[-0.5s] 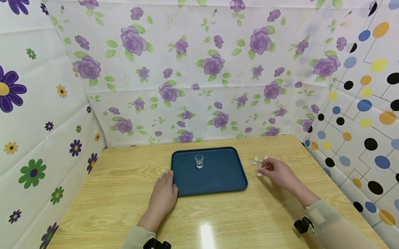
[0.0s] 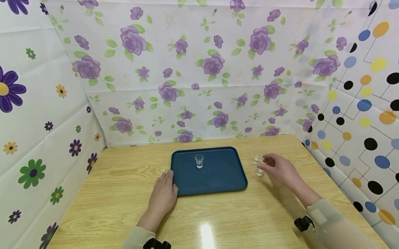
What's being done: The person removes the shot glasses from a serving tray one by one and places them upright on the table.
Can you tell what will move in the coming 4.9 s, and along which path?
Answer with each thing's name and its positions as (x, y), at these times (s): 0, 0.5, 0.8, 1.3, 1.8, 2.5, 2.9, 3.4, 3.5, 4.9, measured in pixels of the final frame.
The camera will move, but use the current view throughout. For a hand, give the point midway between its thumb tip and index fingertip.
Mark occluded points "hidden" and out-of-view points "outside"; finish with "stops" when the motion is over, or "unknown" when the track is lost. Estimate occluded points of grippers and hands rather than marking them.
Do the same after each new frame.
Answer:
right hand: (256, 159) (247, 152) (237, 153) (220, 154) (212, 153) (203, 154) (196, 155) (195, 158) (195, 158) (200, 159)

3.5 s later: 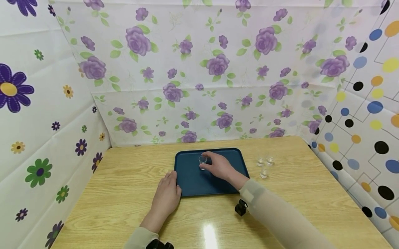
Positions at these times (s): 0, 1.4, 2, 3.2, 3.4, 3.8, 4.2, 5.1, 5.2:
clear shot glass: (203, 163) (208, 163) (223, 161) (262, 155) (268, 155) (278, 157) (280, 162) (276, 170) (275, 170)
right hand: (199, 159) (204, 160) (218, 157) (256, 151) (262, 151) (271, 152) (274, 157) (271, 164) (271, 165)

